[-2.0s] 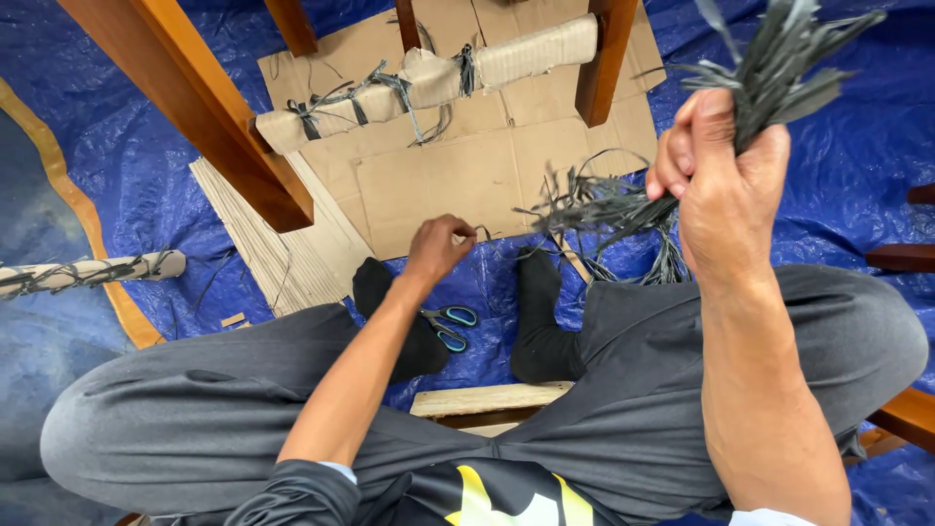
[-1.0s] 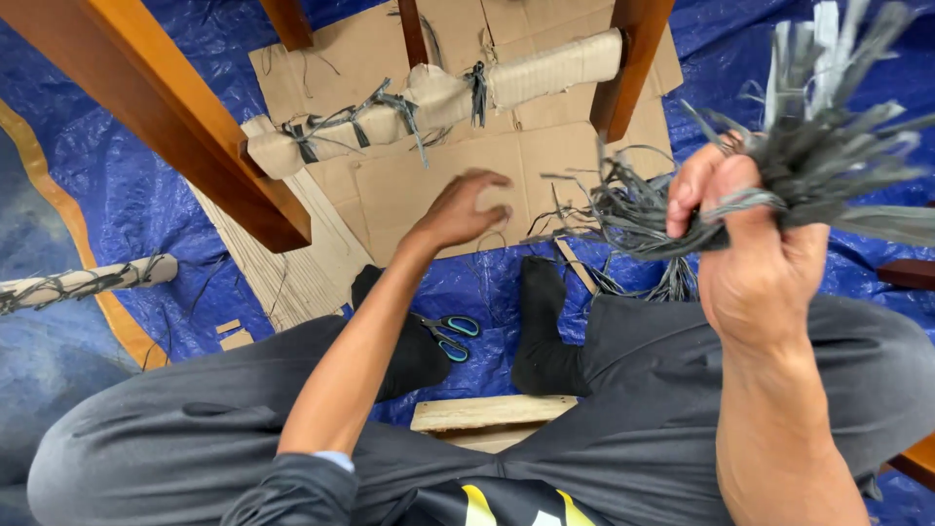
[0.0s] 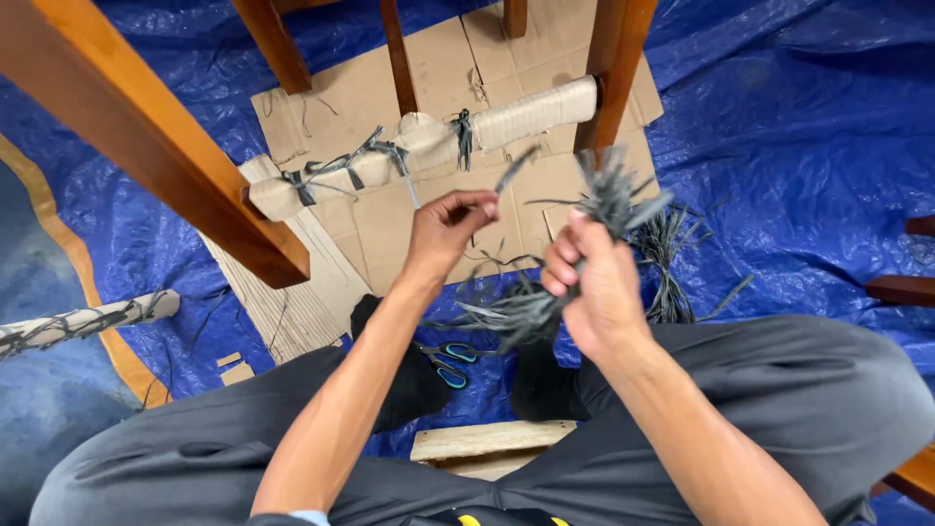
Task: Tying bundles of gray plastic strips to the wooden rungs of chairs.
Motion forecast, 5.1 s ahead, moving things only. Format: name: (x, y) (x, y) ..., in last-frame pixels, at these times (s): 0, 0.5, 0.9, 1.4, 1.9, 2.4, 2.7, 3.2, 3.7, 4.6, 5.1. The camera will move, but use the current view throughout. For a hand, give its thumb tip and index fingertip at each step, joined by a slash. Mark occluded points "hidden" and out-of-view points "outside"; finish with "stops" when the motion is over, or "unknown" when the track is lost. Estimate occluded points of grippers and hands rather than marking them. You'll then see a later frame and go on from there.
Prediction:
large bundle of gray plastic strips: (577, 256) (548, 241) (425, 261) (274, 299) (239, 284) (257, 274) (254, 273) (250, 275) (243, 273) (146, 279) (150, 288)
gray plastic strip: (508, 175) (468, 305) hidden hidden hidden hidden hidden hidden hidden hidden hidden
gray plastic strip: hidden hidden hidden hidden hidden hidden (308, 292) (313, 276) (332, 277) (397, 357) (455, 318)
left hand: (492, 208)/(495, 196) (459, 313)/(463, 301) (419, 328)/(366, 228) (294, 254)/(333, 271) (204, 219)/(280, 230) (213, 249)/(298, 240) (240, 239)/(326, 230) (263, 248)/(323, 233) (236, 222)/(289, 198) (114, 236)/(210, 234) (113, 235)/(206, 244)
right hand: (577, 213)/(586, 247) (566, 187)/(549, 201) (383, 196)/(392, 225) (257, 177)/(254, 209) (295, 291)/(300, 270) (314, 288)/(320, 269) (322, 270)/(335, 266) (324, 262)/(330, 253) (333, 258)/(347, 252) (404, 317)/(417, 311) (445, 318)/(453, 309)

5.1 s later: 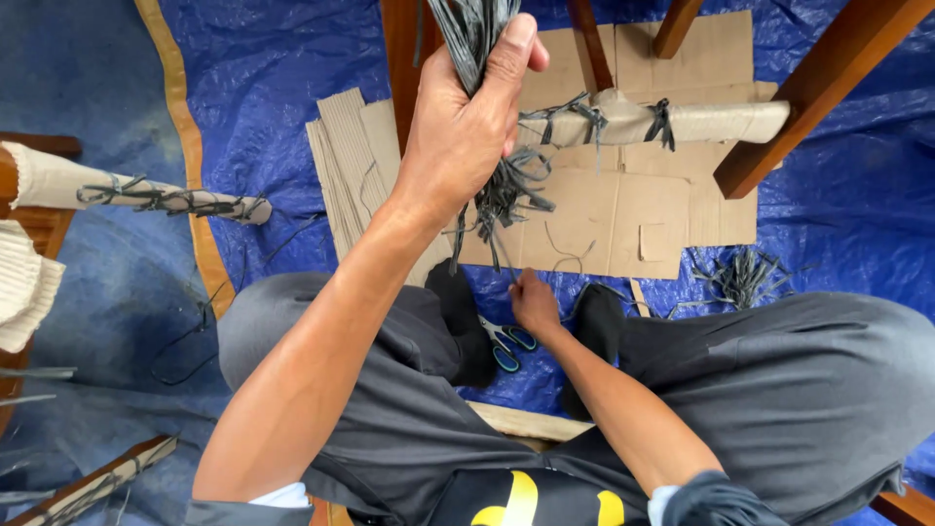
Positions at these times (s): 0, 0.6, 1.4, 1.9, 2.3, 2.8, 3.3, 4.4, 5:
large bundle of gray plastic strips: (486, 95) (544, 118) (546, 127) (577, 138) (589, 142) (617, 137) (591, 135) (616, 137) (599, 147)
gray plastic strip: (520, 292) (728, 121) (730, 115) (615, 176) (607, 169) (606, 135) (579, 139) (605, 132) (610, 156)
left hand: (522, 29)/(539, 77) (599, 91)/(614, 108) (600, 94)/(607, 126) (614, 93)/(627, 127) (622, 97)/(642, 105) (604, 124)/(562, 138) (582, 79)/(568, 101) (601, 104)/(562, 121) (613, 169)/(594, 157)
right hand: (511, 289)/(520, 284) (731, 117)/(737, 124) (718, 101)/(718, 108) (598, 176)/(581, 165) (585, 161)/(578, 152) (603, 135)/(588, 130) (586, 147)/(579, 149) (603, 130)/(600, 151) (592, 157)/(584, 143)

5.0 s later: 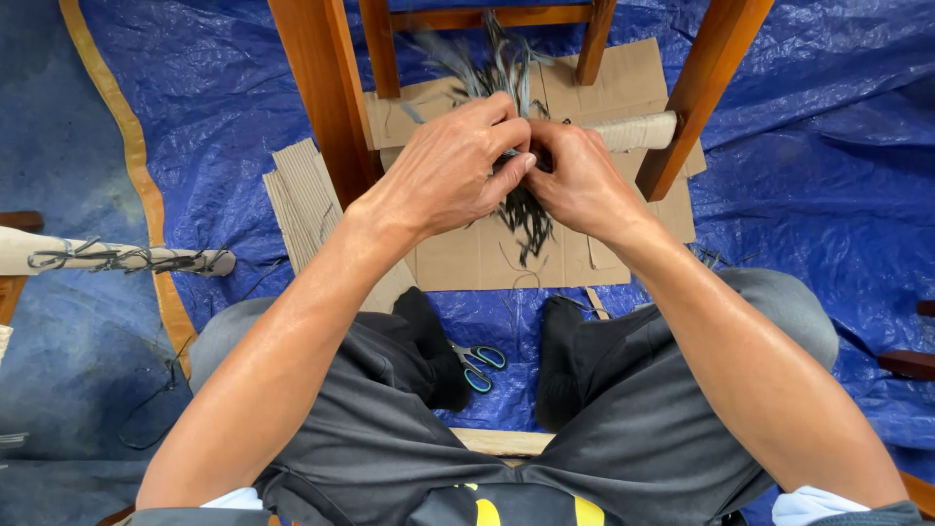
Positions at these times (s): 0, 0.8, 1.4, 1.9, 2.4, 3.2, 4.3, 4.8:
large bundle of gray plastic strips: (519, 149) (508, 164) (514, 145) (481, 154) (479, 159) (488, 163) (477, 168) (481, 184)
gray plastic strip: (527, 155) (516, 167) (540, 139) (534, 155) (536, 128) (514, 113) (503, 175) (474, 160)
left hand: (531, 166)/(513, 157) (512, 142)/(512, 73) (496, 190)/(465, 175) (518, 150)/(502, 142) (513, 163)/(503, 166) (507, 156)/(513, 157) (490, 136)/(483, 154) (497, 130)/(473, 163)
right hand: (516, 159)/(510, 148) (492, 177)/(499, 172) (516, 139)/(512, 135) (513, 166)/(511, 158) (519, 132)/(535, 126) (511, 116)/(531, 123) (496, 173)/(486, 165) (489, 175)/(486, 169)

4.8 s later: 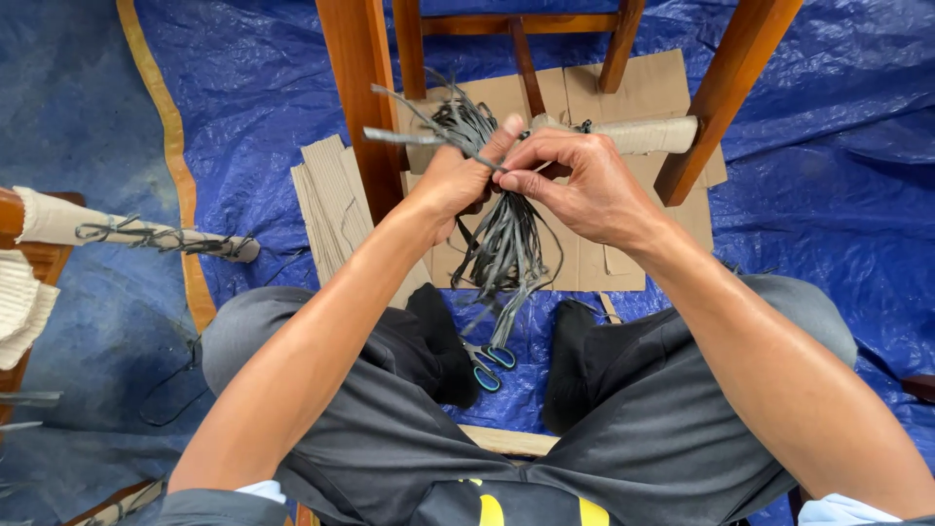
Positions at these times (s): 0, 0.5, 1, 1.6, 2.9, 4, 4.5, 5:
large bundle of gray plastic strips: (497, 190) (530, 137) (518, 159) (526, 154) (541, 150) (552, 148) (587, 107) outside
gray plastic strip: (491, 167) (508, 121) (521, 129) (528, 123) (535, 116) (534, 128) hidden hidden
left hand: (514, 139)/(490, 170) (521, 118)/(510, 113) (513, 134)/(505, 128) (521, 152)/(515, 115) (522, 122)/(541, 103) (499, 123)/(485, 120) (520, 97)/(516, 41) (415, 108)/(409, 59)
right hand: (506, 180)/(502, 175) (521, 132)/(521, 122) (532, 134)/(526, 131) (536, 112)/(531, 138) (545, 117)/(559, 107) (581, 97)/(579, 94) (579, 95)/(581, 101) outside

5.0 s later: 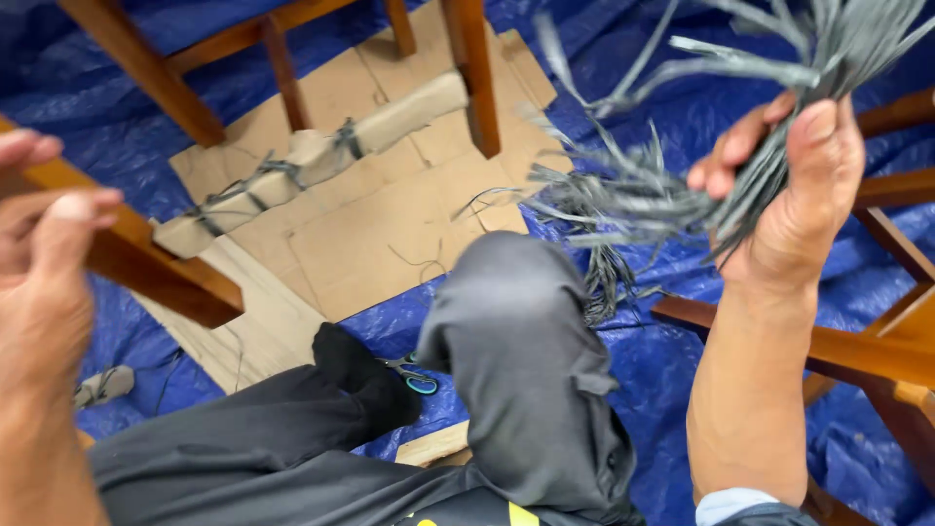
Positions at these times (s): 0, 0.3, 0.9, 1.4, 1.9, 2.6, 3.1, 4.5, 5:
large bundle of gray plastic strips: (782, 139) (739, 206) (927, 335) outside outside outside outside hidden hidden
small bundle of gray plastic strips: (602, 260) (602, 260) (602, 260) (602, 260) (602, 260) (602, 260) (602, 260) (590, 132) (440, 248)
left hand: (78, 194)/(33, 144) (76, 198)/(86, 174) (205, 190)/(174, 145) (304, 183)/(290, 134) (420, 242)/(424, 201) (441, 256)/(448, 219) (407, 255)/(409, 218) (307, 246)/(304, 216) (385, 271)/(374, 251)
right hand: (822, 126)/(773, 143) (720, 190)/(705, 196) (794, 324)/(792, 314) outside outside outside outside (567, 122)/(559, 127) (418, 257)/(425, 264)

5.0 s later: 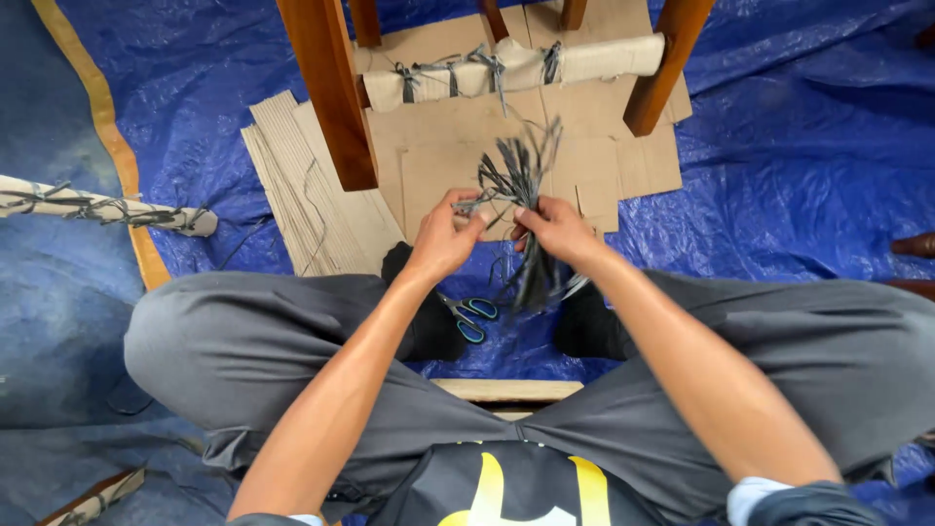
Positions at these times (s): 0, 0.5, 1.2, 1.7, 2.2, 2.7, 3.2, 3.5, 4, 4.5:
small bundle of gray plastic strips: (529, 219) (511, 222) (515, 229) (516, 229) (521, 249) (533, 265) stops
gray plastic strip: hidden hidden hidden (492, 190) (479, 65) (623, 43) (607, 101) (587, 99) (586, 100) (589, 81)
left hand: (485, 216)/(477, 195) (471, 198)/(478, 208) (475, 196)/(473, 208) (488, 185)/(489, 189) (472, 57)/(476, 59) (630, 6)/(625, 15) (601, 14)/(591, 14) (577, 87)/(579, 60) (602, 35)/(573, 60) (600, 34)/(591, 31)
right hand: (514, 217)/(515, 226) (507, 215)/(502, 223) (513, 224)/(509, 232) (512, 231)/(512, 238) (517, 238)/(532, 236) (644, 44)/(619, 63) (592, 166)/(585, 178) (581, 114)/(564, 124) (585, 87)/(573, 88) (595, 110)/(581, 130)

